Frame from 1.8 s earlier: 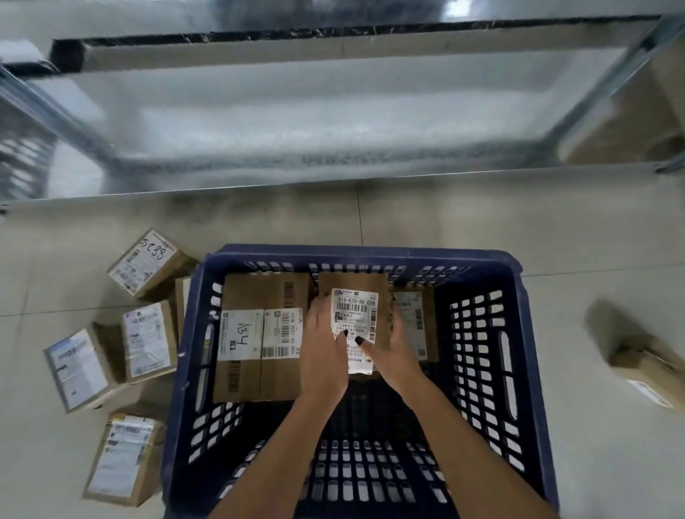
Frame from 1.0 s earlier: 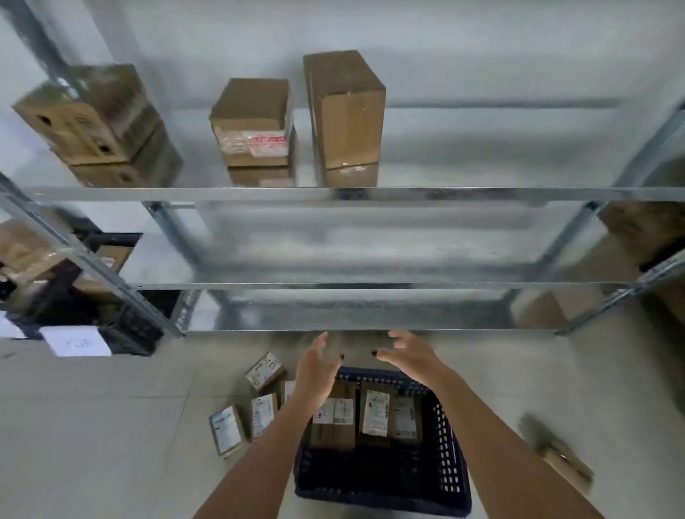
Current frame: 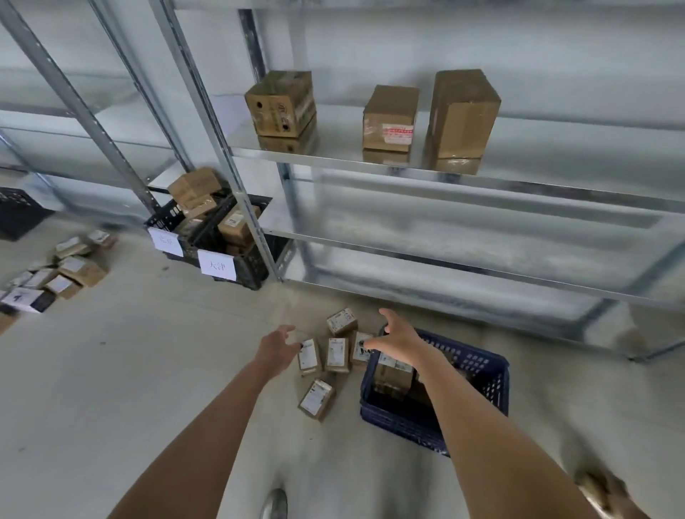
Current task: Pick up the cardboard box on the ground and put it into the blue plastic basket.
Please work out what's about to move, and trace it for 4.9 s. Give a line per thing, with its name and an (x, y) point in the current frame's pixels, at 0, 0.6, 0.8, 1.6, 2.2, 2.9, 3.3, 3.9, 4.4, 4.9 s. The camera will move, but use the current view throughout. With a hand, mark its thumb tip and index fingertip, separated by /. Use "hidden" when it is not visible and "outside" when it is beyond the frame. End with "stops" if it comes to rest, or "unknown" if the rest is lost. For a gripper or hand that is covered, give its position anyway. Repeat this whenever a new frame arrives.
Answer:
cardboard box with yellow-marked label: (317, 399) (317, 399) (317, 399) (318, 396) (313, 352) (416, 343) (492, 377) (489, 364) (468, 379) (461, 375)
left hand: (302, 342)/(292, 327) (286, 349)/(283, 332) (293, 360)/(291, 342) (316, 392)/(312, 384) (306, 353)/(304, 332) (410, 347)/(404, 320) (485, 379)/(471, 350) (485, 363)/(469, 342) (464, 381)/(457, 364) (460, 382)/(459, 367)
right hand: (363, 345)/(380, 308) (295, 354)/(320, 337) (294, 367)/(316, 348) (314, 401)/(334, 391) (303, 357)/(333, 349) (420, 355)/(446, 337) (497, 391)/(525, 373) (495, 372)/(510, 358) (474, 389)/(483, 376) (464, 383)/(475, 373)

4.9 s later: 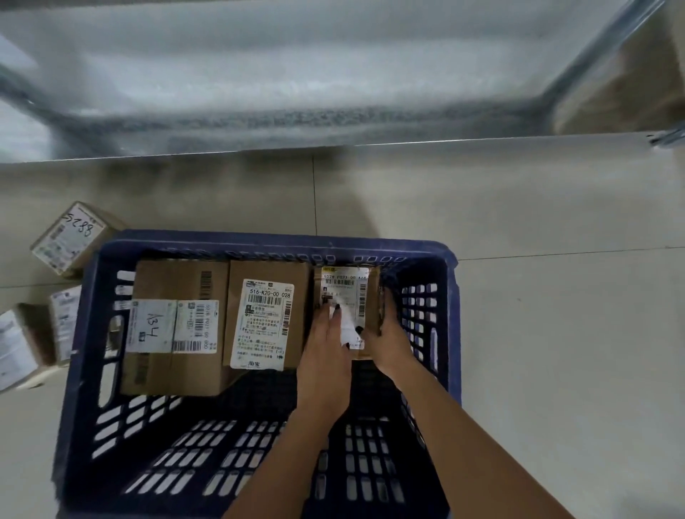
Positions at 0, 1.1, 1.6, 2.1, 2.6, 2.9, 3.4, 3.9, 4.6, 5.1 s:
cardboard box with blue-marked label: (18, 348) (18, 348) (18, 348) (18, 348) (18, 348) (18, 348) (14, 348) outside hidden hidden

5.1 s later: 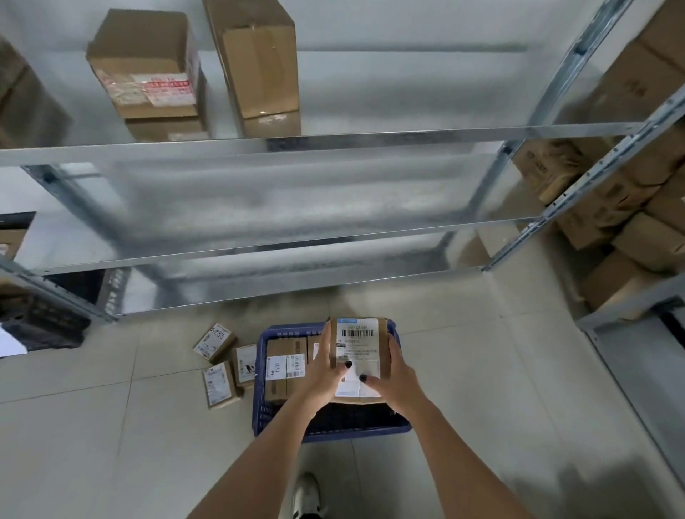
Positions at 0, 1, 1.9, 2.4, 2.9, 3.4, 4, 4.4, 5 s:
cardboard box with blue-marked label: (359, 358) (338, 405) (329, 416) stops
left hand: (349, 363)/(329, 319) (319, 410)/(313, 400) (312, 421)/(315, 424) (308, 423)/(306, 426) (308, 423)/(304, 407) (309, 417)/(313, 412) (307, 418)/(303, 411) (272, 351)/(264, 333) (114, 365)/(105, 337)
right hand: (362, 375)/(384, 328) (348, 407)/(343, 380) (338, 407)/(339, 404) (337, 413)/(340, 408) (337, 413)/(340, 403) (338, 413)/(341, 405) (340, 401)/(355, 387) (291, 351)/(302, 317) (162, 377)/(179, 321)

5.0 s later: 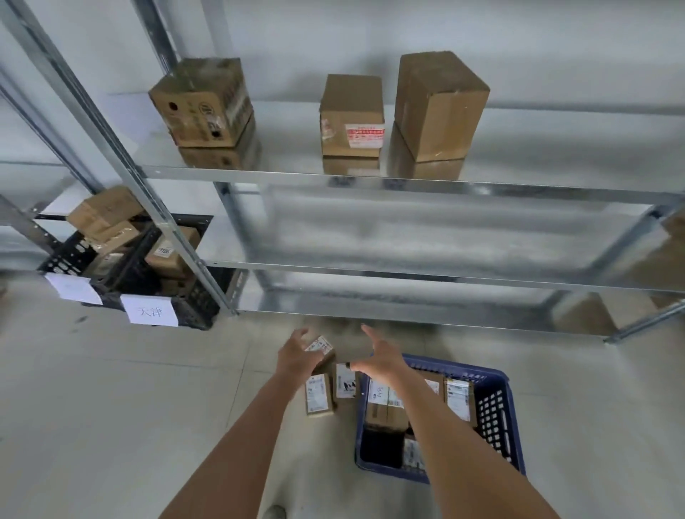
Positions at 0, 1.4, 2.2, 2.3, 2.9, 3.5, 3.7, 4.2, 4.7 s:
cardboard box with purple-logo label: (318, 394) (317, 390) (332, 386) (354, 377) (520, 372) (487, 403) (464, 434) (432, 454) (427, 454)
left hand: (321, 352)/(309, 327) (315, 396)/(306, 384) (328, 390)/(319, 363) (350, 382)/(340, 355) (530, 388)/(476, 337) (474, 412)/(453, 403) (449, 438)/(438, 440) (421, 460)/(415, 462) (415, 459)/(407, 460)
right hand: (352, 372)/(361, 327) (323, 397)/(339, 391) (324, 403)/(339, 398) (344, 395)/(361, 392) (531, 406)/(542, 376) (504, 407)/(509, 401) (476, 432)/(480, 424) (446, 457)/(446, 453) (442, 457)/(441, 450)

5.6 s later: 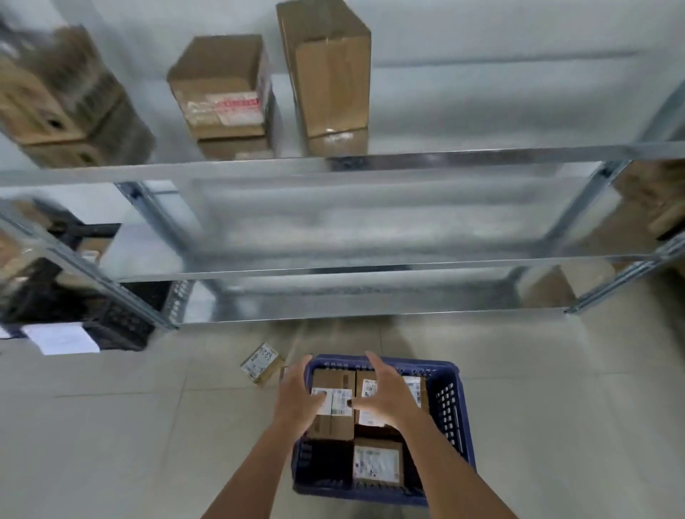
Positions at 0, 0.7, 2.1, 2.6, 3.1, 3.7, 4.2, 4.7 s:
cardboard box with black-scribbled label: (288, 383) (288, 383) (285, 385) (249, 392) (261, 379) (474, 402) (491, 463) (494, 479)
left hand: (325, 394)/(312, 358) (161, 432)/(151, 385) (279, 392)/(278, 384) (233, 402)/(235, 382) (229, 373)/(248, 363) (467, 450)/(423, 373) (500, 502)/(437, 402) (477, 474)/(461, 431)
right hand: (349, 404)/(366, 348) (179, 452)/(227, 356) (288, 387)/(302, 371) (244, 398)/(267, 380) (252, 400)/(282, 376) (507, 445)/(508, 391) (534, 515)/(523, 451) (531, 464)/(516, 415)

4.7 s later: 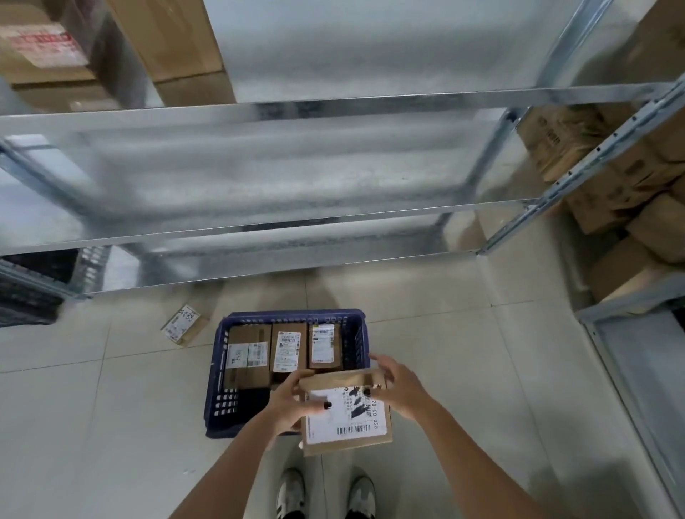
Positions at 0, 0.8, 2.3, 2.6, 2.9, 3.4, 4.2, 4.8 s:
cardboard box with black-scribbled label: (346, 412) (332, 392) (333, 393) (332, 399) (332, 399) (332, 399) hidden hidden
left hand: (325, 412)/(320, 376) (319, 390)/(311, 383) (315, 402)/(320, 378) (297, 415)/(307, 391) (219, 411)/(229, 389) (11, 422)/(24, 375) outside (128, 342)/(132, 329)
right hand: (367, 399)/(368, 358) (348, 385)/(355, 361) (345, 397)/(347, 385) (338, 403)/(337, 385) (298, 409)/(296, 373) (119, 427)/(100, 327) outside (153, 329)/(166, 311)

